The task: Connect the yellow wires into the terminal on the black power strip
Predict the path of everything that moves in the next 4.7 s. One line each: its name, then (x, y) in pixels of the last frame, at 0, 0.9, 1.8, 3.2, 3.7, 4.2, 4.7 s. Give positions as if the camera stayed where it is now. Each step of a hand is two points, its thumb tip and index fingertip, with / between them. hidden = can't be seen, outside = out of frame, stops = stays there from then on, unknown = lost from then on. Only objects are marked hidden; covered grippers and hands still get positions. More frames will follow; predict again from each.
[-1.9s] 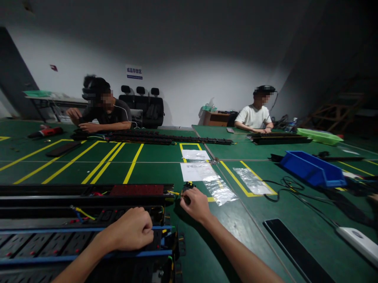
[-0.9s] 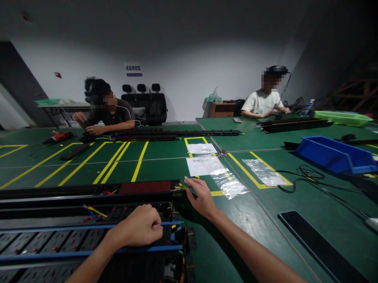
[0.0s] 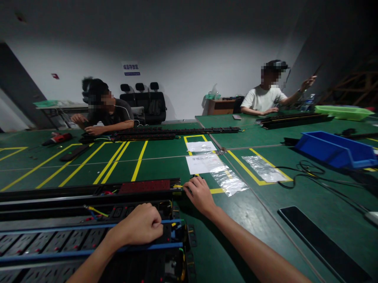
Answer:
black terminal end cap with yellow wires: (190, 187) (196, 182) (196, 182) (194, 184) stops
left hand: (156, 228)/(147, 230) (157, 226)/(148, 229) (160, 221)/(148, 223) (159, 223)/(148, 226) stops
right hand: (185, 187)/(185, 187) (291, 231)/(302, 219) (307, 235)/(311, 214) (190, 189)/(189, 184) (188, 188)/(187, 185) (189, 186)/(188, 182) (188, 185)/(190, 186)

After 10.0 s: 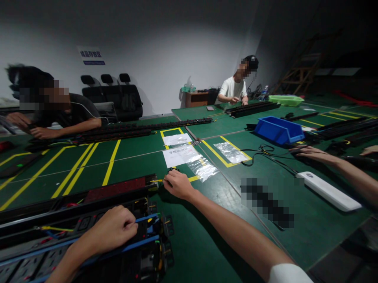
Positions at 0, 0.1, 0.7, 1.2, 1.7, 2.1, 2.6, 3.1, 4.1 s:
right hand: (164, 181)/(167, 183) (164, 181)/(167, 183) (164, 182)/(168, 183) (165, 184)/(168, 183) (178, 171)/(174, 170) (172, 174)/(170, 169) (175, 174)/(171, 164) (171, 176)/(166, 170) (171, 176)/(165, 173)

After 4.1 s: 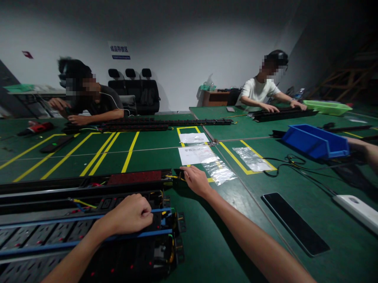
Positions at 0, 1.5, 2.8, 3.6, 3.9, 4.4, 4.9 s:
right hand: (186, 173)/(180, 169) (179, 179)/(178, 171) stops

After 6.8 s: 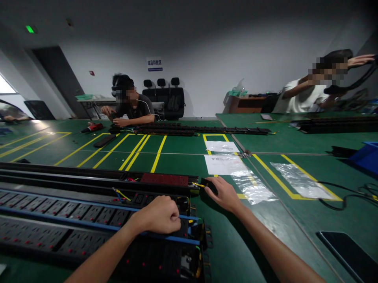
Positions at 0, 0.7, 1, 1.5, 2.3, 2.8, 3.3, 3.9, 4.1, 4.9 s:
black terminal end cap with yellow wires: (209, 186) (209, 185) (208, 185) (208, 185) (208, 186) (207, 187) (207, 187) (208, 187) (215, 183) (218, 183)
right hand: (207, 187)/(205, 181) (207, 186)/(205, 181) (207, 186)/(206, 181) (207, 186)/(207, 182) (206, 186)/(206, 185) (206, 187)/(205, 184) (206, 187)/(206, 185) (206, 187)/(205, 183) (210, 180)/(210, 176) (216, 174)/(215, 179)

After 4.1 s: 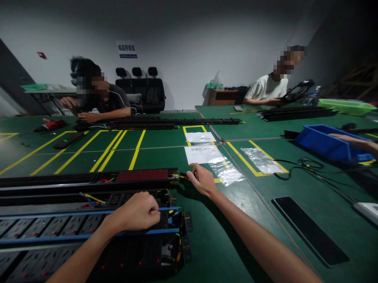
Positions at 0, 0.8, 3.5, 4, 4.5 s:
right hand: (188, 172)/(189, 168) (194, 165)/(193, 169) (136, 230)/(143, 216) (134, 224)/(134, 216) (156, 230)/(148, 218)

